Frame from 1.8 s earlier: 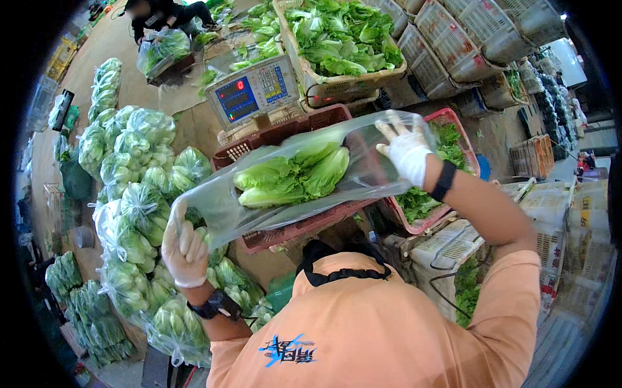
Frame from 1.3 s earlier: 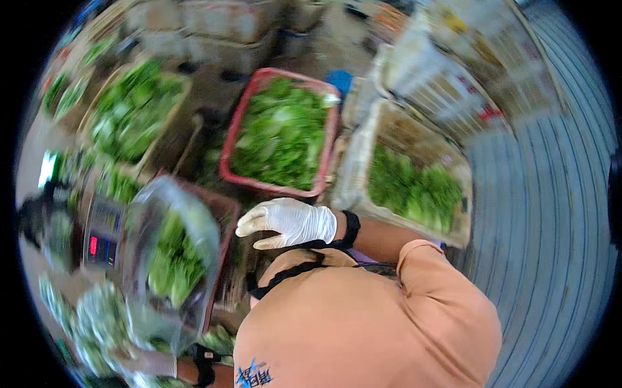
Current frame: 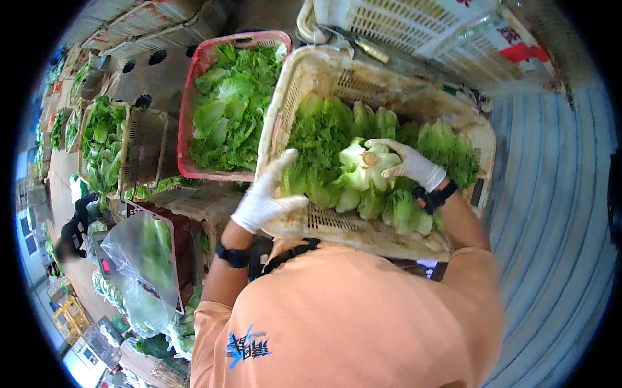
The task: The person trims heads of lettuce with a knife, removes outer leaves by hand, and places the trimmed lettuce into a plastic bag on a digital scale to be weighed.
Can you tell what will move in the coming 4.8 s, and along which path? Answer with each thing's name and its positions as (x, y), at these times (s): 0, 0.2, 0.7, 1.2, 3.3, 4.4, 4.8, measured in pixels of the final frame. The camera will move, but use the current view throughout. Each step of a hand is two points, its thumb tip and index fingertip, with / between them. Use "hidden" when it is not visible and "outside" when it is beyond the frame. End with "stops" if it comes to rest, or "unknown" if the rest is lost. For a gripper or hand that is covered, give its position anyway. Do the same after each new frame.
knife with yellowish handle: (358, 44) (358, 44) (358, 44) hidden (222, 52) (192, 102) (186, 118)
head of lettuce: (366, 167) (315, 153) (237, 193) (181, 178) (184, 186) (210, 235) (140, 279)
left hand: (305, 203)/(292, 154) (330, 196)/(291, 122) (206, 206)/(224, 163) (169, 193)/(175, 149) (152, 180)/(171, 155) (167, 227)/(181, 201) (135, 305)/(128, 283)
right hand: (382, 177)/(371, 145) (330, 167)/(325, 131) (292, 54)/(294, 56) (276, 68)/(280, 56) (181, 86)/(188, 77) (177, 159)/(183, 152) (157, 193)/(168, 184)

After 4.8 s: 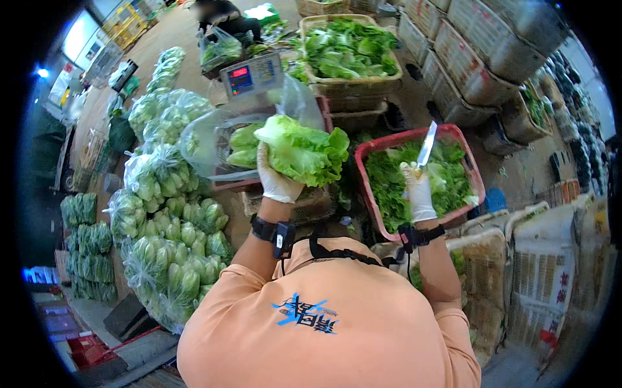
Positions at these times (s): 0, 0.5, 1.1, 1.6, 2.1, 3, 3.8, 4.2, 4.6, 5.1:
clear plastic bag: (238, 136) (258, 151) (270, 144) (276, 126) (283, 132) stops
knife with yellowish handle: (425, 153) (315, 94) (335, 94) (351, 87) (387, 135) (430, 333) (435, 348) (451, 333) (471, 313) (500, 275)
head of lettuce: (301, 150) (252, 141) (275, 145) (291, 141) (286, 139) hidden hidden hidden hidden hidden
head of lettuce: hidden hidden hidden hidden hidden (410, 343) (416, 346) (410, 334) (416, 331) (472, 287)
left hand: (259, 143)/(281, 128) (253, 148)/(249, 128) (296, 155)/(302, 140) (316, 141)/(311, 123) (298, 121)/(297, 122) (473, 338)/(470, 340) (464, 306)/(469, 307) (462, 274)/(469, 272) (448, 254)/(449, 249) (479, 294)/(484, 266)
right hand: (399, 164)/(406, 172) (294, 119)/(302, 114) (314, 116)/(319, 110) (321, 110)/(325, 109) (365, 153)/(370, 151) (412, 335)/(422, 345) (422, 351)/(425, 352) (403, 343)/(405, 335) (412, 338)/(422, 328) (487, 294)/(476, 281)

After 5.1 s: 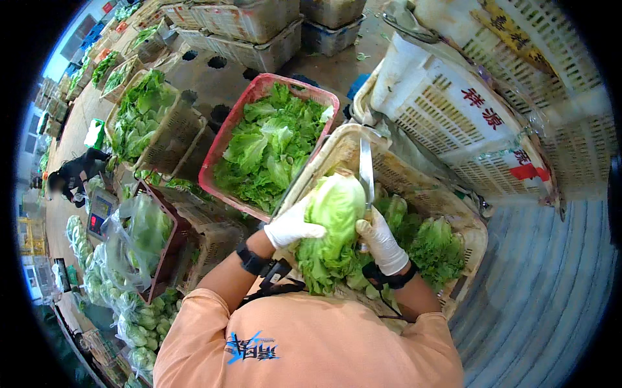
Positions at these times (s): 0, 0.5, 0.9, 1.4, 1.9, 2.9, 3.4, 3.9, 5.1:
knife with yellowish handle: (366, 179) (262, 194) (218, 174) (211, 172) (249, 130) (239, 142) (246, 144) (253, 142) (218, 105)
head of lettuce: (330, 228) (240, 227) (217, 215) (203, 206) (202, 187) (222, 194) (233, 201) (246, 199) (211, 216)
left hand: (327, 240)/(336, 188) (225, 215)/(251, 185) (205, 198)/(230, 180) (202, 192)/(216, 170) (203, 181)/(204, 161) (203, 171)/(213, 166) (215, 165)/(222, 156) (208, 144)/(204, 123) (194, 214)/(220, 201)
right hand: (355, 222)/(349, 207) (264, 204)/(268, 191) (240, 175)/(234, 165) (231, 168)/(227, 159) (254, 148)/(265, 146) (233, 169)/(240, 163) (244, 175)/(249, 168) (251, 174)/(254, 164) (227, 137)/(229, 131)

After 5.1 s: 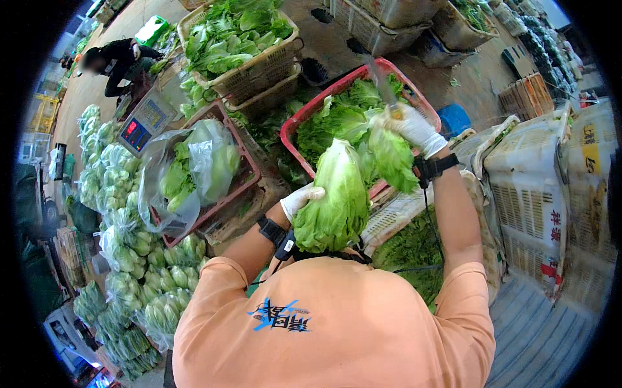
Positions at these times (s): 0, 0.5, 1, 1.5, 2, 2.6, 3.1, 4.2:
knife with yellowish handle: (384, 87) (363, 127) (357, 139) (379, 138) (349, 172) (429, 171) hidden (223, 100)
head of lettuce: (335, 199) (353, 209) (350, 221) (334, 211) (343, 215) (372, 206) (367, 221) (192, 162)
left hand: (323, 192)/(343, 185) (334, 187)/(343, 176) (343, 188)/(366, 190) (317, 182)/(347, 179) (339, 196)/(354, 178) (370, 217)/(352, 150) (336, 260)/(336, 207) (195, 170)/(184, 162)
right hand: (380, 125)/(380, 119) (356, 164)/(367, 156) (374, 175)/(378, 168) (383, 147)/(390, 140) (377, 184)/(376, 170) (405, 188)/(396, 169) (418, 203)/(398, 179) (216, 144)/(223, 139)

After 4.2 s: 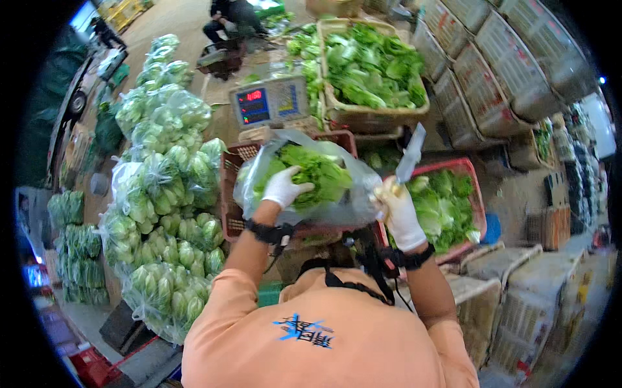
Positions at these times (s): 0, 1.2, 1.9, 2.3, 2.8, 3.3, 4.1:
knife with yellowish handle: (408, 160) (474, 316) (448, 353) (453, 345) (450, 356) (456, 324) (455, 354)
head of lettuce: (313, 177) (290, 178) stops
head of lettuce: hidden hidden (443, 362) (441, 358) (445, 359) (451, 315) (443, 338)
left hand: (313, 187)/(297, 168) (441, 255)/(440, 255) (457, 268)/(455, 258) (450, 277)/(448, 268) (464, 303)/(463, 294) (464, 304)/(463, 298) (452, 316)/(444, 315)
right hand: (379, 191)/(387, 191) (459, 322)/(453, 324) (445, 361)/(449, 361) (447, 354)/(449, 356) (447, 359)/(455, 357) (452, 322)/(459, 321) (442, 352)/(444, 345)

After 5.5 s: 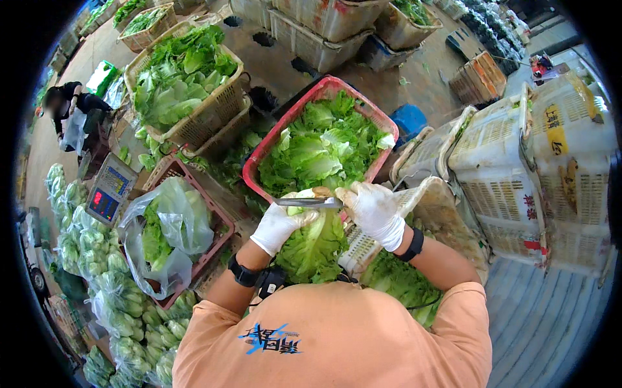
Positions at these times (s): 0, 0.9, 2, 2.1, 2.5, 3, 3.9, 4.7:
knife with yellowish handle: (313, 202) (327, 147) (313, 144) (311, 136) (309, 171) (306, 191) (377, 187) (406, 197)
head of lettuce: (313, 238) (301, 231) (299, 212) (293, 218) (293, 228) (297, 236) (318, 235) (297, 242)
loose lettuce leaf: hidden hidden (348, 206) (347, 189) hidden hidden hidden hidden
left hand: (319, 216)/(321, 194) (279, 191)/(297, 191) (295, 212)/(304, 186) (279, 203)/(304, 195) (275, 223)/(297, 208) (300, 242)/(291, 202) (313, 255)/(305, 219) (266, 254)/(270, 238)
right hand: (349, 200)/(342, 191) (326, 174)/(333, 168) (333, 171)/(336, 166) (333, 161)/(334, 154) (328, 184)/(323, 166) (332, 199)/(329, 190) (350, 222)/(346, 208) (392, 206)/(383, 209)

